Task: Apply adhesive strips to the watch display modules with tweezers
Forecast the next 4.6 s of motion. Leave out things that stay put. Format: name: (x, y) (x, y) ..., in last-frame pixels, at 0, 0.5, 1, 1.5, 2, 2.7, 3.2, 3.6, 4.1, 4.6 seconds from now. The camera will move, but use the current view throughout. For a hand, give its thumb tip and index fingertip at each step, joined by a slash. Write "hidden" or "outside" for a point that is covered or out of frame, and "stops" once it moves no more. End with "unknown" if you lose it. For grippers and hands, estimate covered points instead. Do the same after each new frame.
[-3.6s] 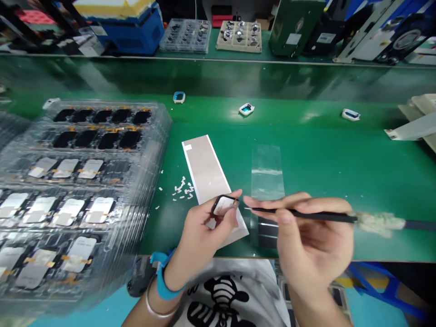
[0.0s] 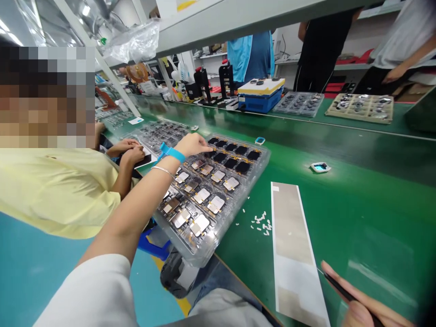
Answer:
black tweezers with taped handle: hidden outside outside (307, 302) (300, 278) (338, 258) (345, 277) (345, 268) (345, 285) (404, 291)
watch display module: (208, 152) (212, 151) (291, 266) (285, 245) (283, 254) (291, 247) (298, 252) (302, 254) (302, 256) (305, 271)
left hand: (210, 149)/(203, 149) (212, 146)/(211, 147) (294, 284)/(299, 291) (288, 258)/(289, 259) (291, 268)/(292, 271) (292, 256)/(286, 256) (294, 260)/(289, 260) (297, 257)/(291, 261) (294, 256)/(290, 259) (293, 280)/(296, 282)

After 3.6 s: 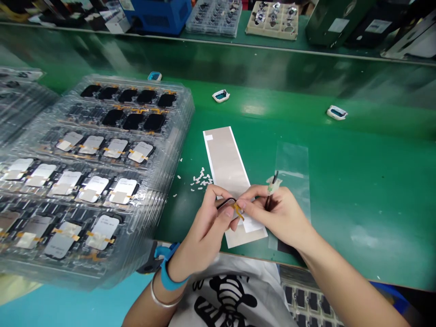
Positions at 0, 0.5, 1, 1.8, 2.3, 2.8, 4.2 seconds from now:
black tweezers with taped handle: (272, 189) (273, 203) (311, 188) (294, 218) (314, 233) (311, 228) (366, 219)
watch display module: (228, 206) (229, 206) (232, 220) (234, 247) (241, 217) (241, 214) (283, 225)
left hand: (233, 202)/(230, 206) (232, 200)/(230, 204) (234, 222)/(237, 222) (235, 264)/(245, 267) (236, 208)/(240, 205) (238, 205)/(241, 207) (288, 227)/(292, 223)
right hand: (234, 202)/(236, 210) (238, 203)/(238, 212) (282, 190)/(262, 202) (268, 217)/(272, 221) (286, 216)/(293, 224) (287, 212)/(292, 219) (327, 207)/(338, 212)

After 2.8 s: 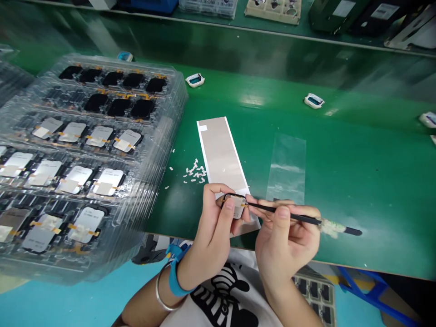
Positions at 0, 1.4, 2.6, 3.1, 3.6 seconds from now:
black tweezers with taped handle: (305, 219) (359, 211) (334, 231) (333, 236) (330, 241)
watch display module: (234, 205) (276, 217) (244, 195) stops
left hand: (231, 197)/(235, 198) (282, 218)/(285, 215) (249, 201)/(258, 171) stops
right hand: (280, 204)/(286, 211) (321, 199)/(332, 203) (278, 208)/(309, 215) (274, 208)/(305, 216) (271, 212)/(305, 221)

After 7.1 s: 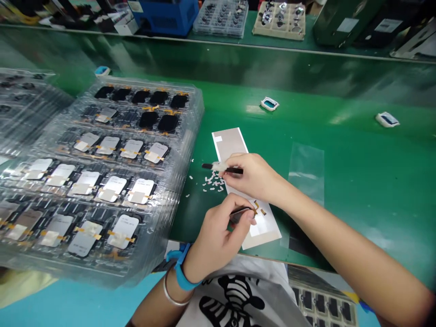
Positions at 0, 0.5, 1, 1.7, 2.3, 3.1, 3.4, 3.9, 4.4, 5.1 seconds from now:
black tweezers with taped handle: (228, 169) (251, 179) (248, 218) (246, 172) (264, 177) (262, 184) (262, 186) (332, 161) (299, 231) (332, 239)
watch display module: (240, 213) (222, 197) (217, 195) (238, 218) (227, 200) (227, 201) (226, 200) (233, 208) (243, 245) (249, 223)
left hand: (250, 212)/(252, 214) (227, 192)/(229, 194) (224, 191)/(227, 192) (245, 217)/(244, 214) (229, 195)/(225, 194) (226, 194)/(228, 194) (231, 198)/(228, 195) (235, 214)/(236, 211) (250, 272)/(251, 276) (242, 216)/(250, 214)
right hand: (226, 175)/(227, 181) (237, 184)/(240, 187) (236, 191)/(230, 191) (228, 181)/(238, 184) (229, 199)/(234, 199) (233, 193)/(235, 201) (234, 194)/(238, 204) (292, 174)/(278, 194) (267, 230)/(266, 232) (294, 224)/(305, 230)

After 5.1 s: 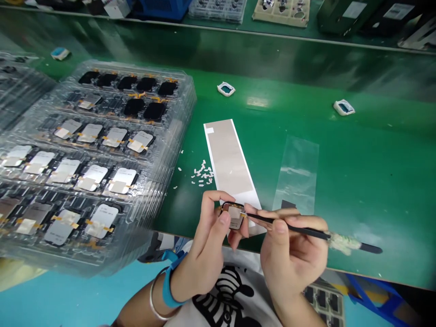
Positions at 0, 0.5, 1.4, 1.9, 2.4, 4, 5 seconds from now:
black tweezers with taped handle: (313, 233) (309, 230) (368, 221) (390, 229) (374, 255) (344, 243) hidden
watch display module: (233, 215) (232, 213) (286, 219) (277, 221) (250, 206) (250, 201) (80, 124)
left hand: (225, 208)/(235, 206) (227, 205)/(232, 205) (297, 222)/(298, 221) (285, 221)/(293, 219) (255, 205)/(272, 178) (254, 202)/(264, 169) (54, 130)/(78, 119)
right hand: (277, 218)/(287, 223) (275, 214)/(283, 221) (327, 210)/(334, 210) (348, 214)/(358, 219) (294, 225)/(326, 228) (285, 215)/(310, 219) unknown

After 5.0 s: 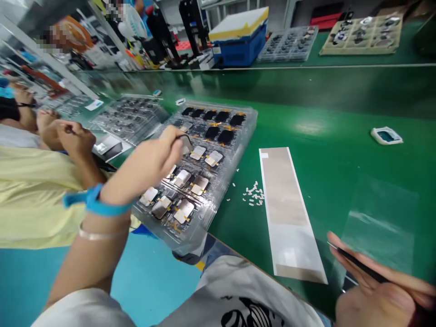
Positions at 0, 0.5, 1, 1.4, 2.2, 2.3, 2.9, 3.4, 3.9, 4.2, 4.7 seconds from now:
black tweezers with taped handle: hidden hidden hidden outside (286, 273) (280, 264) (285, 198) (319, 221) (328, 243) (430, 285) (427, 306)
watch display module: (185, 144) (163, 137) (163, 137) (163, 137) (163, 137) (163, 137) (163, 137) (163, 137) (163, 137) (163, 137) hidden
watch display module: (212, 133) (212, 133) (212, 130) (210, 131) (259, 225) (257, 221) (251, 218) (263, 225) (273, 232) (283, 259) (299, 287)
left hand: (181, 148)/(190, 142) (171, 117)/(170, 110) (215, 132)/(211, 129) (210, 127)/(208, 128) (267, 227)/(272, 227) (267, 223)/(271, 224) (255, 211)/(252, 212) (266, 226)/(267, 223) (278, 232)/(275, 228) (287, 261)/(293, 258) (300, 292)/(316, 289)

